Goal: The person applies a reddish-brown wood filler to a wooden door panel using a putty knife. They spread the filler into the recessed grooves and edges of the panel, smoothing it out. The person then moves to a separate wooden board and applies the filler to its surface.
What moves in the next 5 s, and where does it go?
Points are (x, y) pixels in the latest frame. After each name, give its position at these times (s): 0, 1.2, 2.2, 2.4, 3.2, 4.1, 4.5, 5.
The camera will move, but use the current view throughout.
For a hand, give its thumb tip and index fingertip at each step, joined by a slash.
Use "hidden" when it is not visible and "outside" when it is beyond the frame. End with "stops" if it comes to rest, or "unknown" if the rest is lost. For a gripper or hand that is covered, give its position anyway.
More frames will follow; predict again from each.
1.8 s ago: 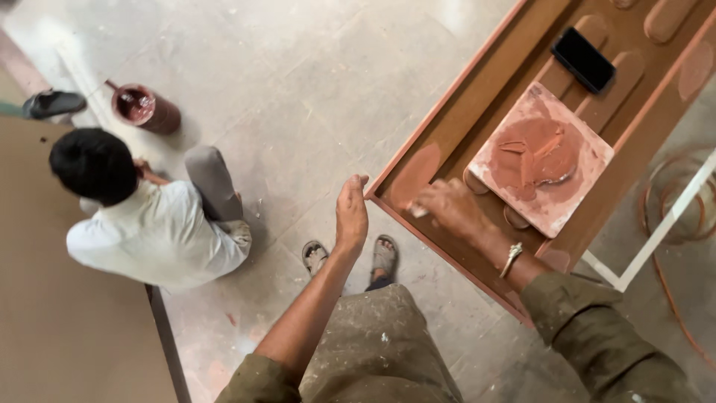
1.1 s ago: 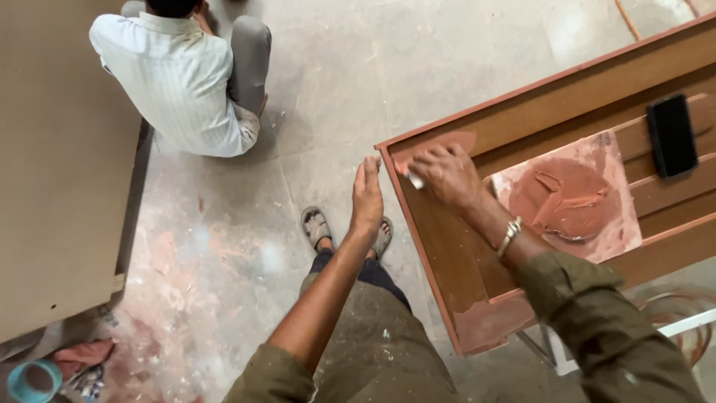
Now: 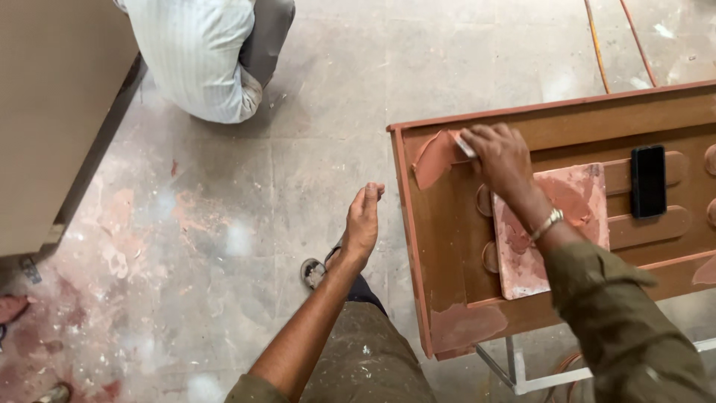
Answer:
metal putty knife: (462, 143) (435, 208) (453, 258) (465, 290) (435, 258) (456, 264) (442, 301) (585, 269)
left hand: (370, 187)/(383, 189) (392, 226)/(399, 217) (404, 277)/(416, 270) (407, 295)/(416, 282) (400, 294)/(404, 276) (395, 296)/(402, 280) (396, 291)/(400, 276) (470, 273)/(467, 265)
right hand: (470, 149)/(459, 135) (451, 207)/(431, 203) (472, 255)/(454, 256) (475, 285)/(452, 280) (439, 261)/(433, 255) (480, 270)/(462, 259) (454, 306)/(444, 295) (593, 284)/(586, 269)

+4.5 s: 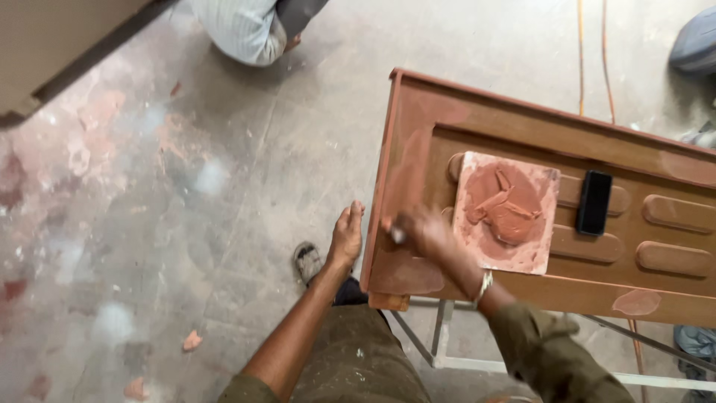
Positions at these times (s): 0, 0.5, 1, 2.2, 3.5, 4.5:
metal putty knife: (394, 229) (526, 247) (498, 217) (522, 247) (531, 216) (502, 200)
left hand: (356, 205)/(363, 207) (427, 195)/(426, 197) (468, 188)/(465, 199) (483, 165)/(475, 179) (533, 190)/(525, 200) (514, 194)/(511, 200)
right hand: (404, 236)/(397, 224) (530, 261)/(527, 248) (484, 228)/(500, 210) (522, 258)/(525, 244) (497, 226)/(514, 236) (432, 233)/(441, 247)

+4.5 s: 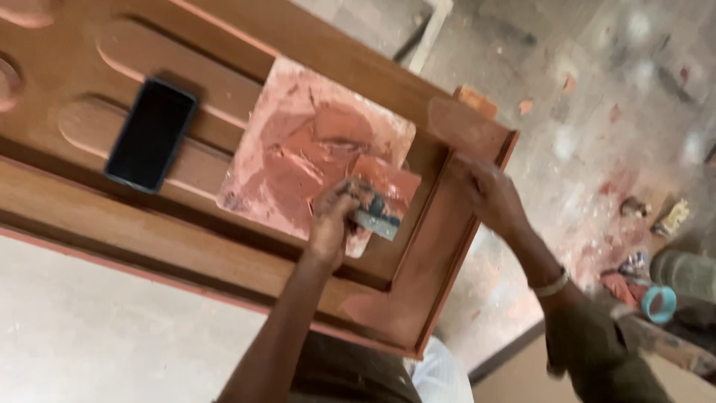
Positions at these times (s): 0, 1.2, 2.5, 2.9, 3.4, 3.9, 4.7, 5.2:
metal putty knife: (383, 198) (358, 182) (350, 215) (331, 193) (319, 181) (315, 187) (320, 197) (316, 207)
left hand: (356, 200)/(364, 194) (334, 173)/(347, 165) (338, 193)/(362, 190) (309, 172)/(331, 164) (299, 161)/(322, 159) (293, 167)/(319, 165) (300, 174)/(325, 173) (300, 183)/(324, 180)
right hand: (466, 178)/(457, 156) (433, 185)/(441, 157) (396, 245)/(371, 198) (433, 210)/(424, 176) (434, 203)/(430, 168) (397, 271)/(402, 239) (392, 275)/(403, 244) (389, 300)/(389, 280)

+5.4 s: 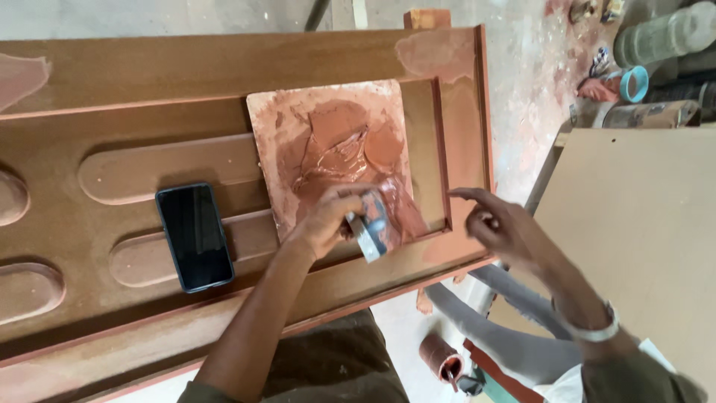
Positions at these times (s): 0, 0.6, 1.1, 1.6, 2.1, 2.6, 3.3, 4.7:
metal putty knife: (383, 222) (386, 224) (393, 184) (401, 206) (394, 197) (396, 194) (389, 195) (405, 247)
left hand: (365, 207)/(380, 197) (369, 206)/(390, 195) (366, 175)/(380, 158) (380, 194)/(397, 180) (370, 190)/(381, 171) (372, 185)/(385, 170) (365, 182)/(382, 168) (394, 227)/(414, 218)
right hand: (473, 230)/(456, 200) (430, 251)/(409, 208) (435, 115)/(433, 85) (461, 201)/(442, 169) (461, 125)/(436, 98) (468, 109)/(447, 86) (453, 109)/(434, 83) (452, 263)/(444, 216)

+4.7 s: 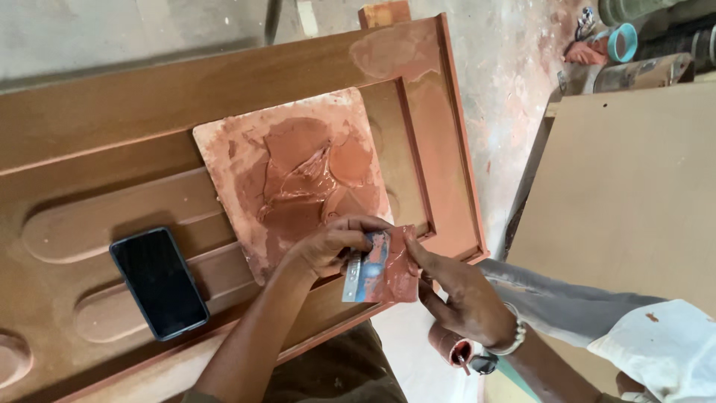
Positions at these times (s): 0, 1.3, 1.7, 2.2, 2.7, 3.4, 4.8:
metal putty knife: (380, 266) (348, 241) (352, 249) (371, 262) (371, 224) (368, 208) (363, 244)
left hand: (367, 246)/(388, 233) (329, 222)/(350, 210) (332, 229)/(353, 217) (356, 238)/(381, 229) (357, 211)/(371, 205) (344, 194)/(354, 180) (340, 228)/(351, 215)
right hand: (427, 286)/(411, 240) (436, 269)/(414, 234) (446, 254)/(431, 230) (421, 290)/(403, 238) (422, 237)/(392, 228) (412, 112)/(394, 90) (446, 178)/(431, 159)

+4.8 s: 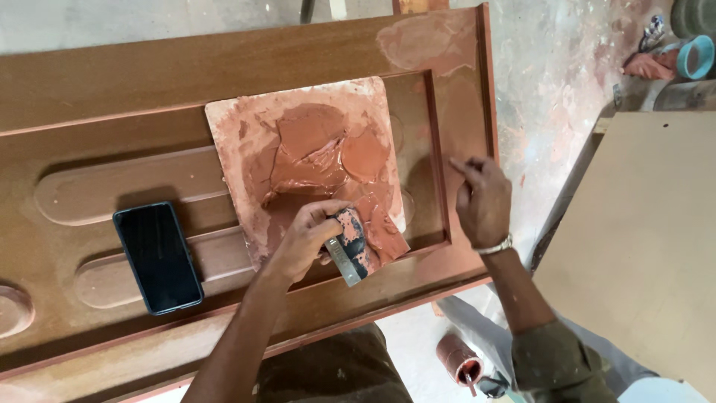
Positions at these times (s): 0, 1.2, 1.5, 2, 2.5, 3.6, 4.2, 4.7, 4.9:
metal putty knife: (366, 244) (366, 275) (345, 299) (207, 352) outside outside outside outside outside
left hand: (342, 225)/(357, 212) (343, 256)/(361, 243) (323, 281)/(346, 262) (163, 351)/(184, 310) outside outside outside outside outside
right hand: (466, 183)/(451, 161) (446, 243)/(430, 211) (417, 313)/(371, 293) (235, 347)/(181, 357) outside outside outside outside outside

